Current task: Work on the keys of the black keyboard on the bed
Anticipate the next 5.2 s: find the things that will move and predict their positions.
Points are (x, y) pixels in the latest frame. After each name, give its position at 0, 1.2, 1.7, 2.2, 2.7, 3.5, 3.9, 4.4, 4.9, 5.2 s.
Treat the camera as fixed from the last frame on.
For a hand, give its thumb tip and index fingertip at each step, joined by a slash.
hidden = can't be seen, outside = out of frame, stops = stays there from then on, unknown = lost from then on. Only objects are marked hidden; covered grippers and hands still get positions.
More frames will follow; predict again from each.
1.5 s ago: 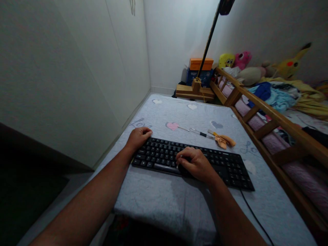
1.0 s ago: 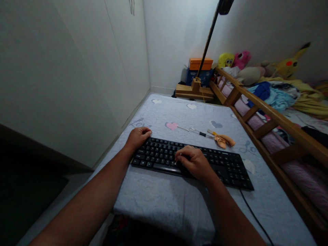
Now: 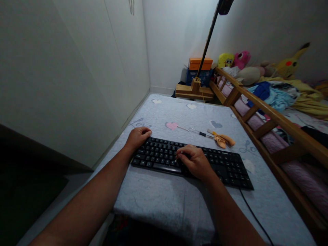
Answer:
small thin cleaning tool: (177, 159) (176, 159) (175, 163) (176, 159) (173, 160) (176, 159) (172, 159) (171, 163) (172, 159) (170, 163)
right hand: (180, 155)/(176, 157) (179, 155)/(175, 157) (178, 159)/(174, 162) (179, 155)/(175, 157) (177, 155)/(173, 157) (179, 155)/(174, 157) (175, 156)/(171, 157) (174, 158)/(170, 161) (174, 156)/(170, 158) (173, 159)/(169, 162)

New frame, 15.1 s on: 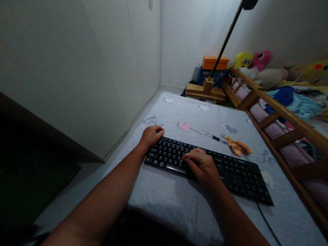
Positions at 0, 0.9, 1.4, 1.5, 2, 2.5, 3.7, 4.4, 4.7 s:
right hand: (187, 158)/(182, 160) (184, 160)/(179, 163) (184, 162)/(179, 165) (184, 163)/(179, 166) (186, 158)/(181, 160) (190, 158)/(185, 159) (189, 162)/(184, 165) (184, 163)/(179, 166) (189, 163)/(184, 166)

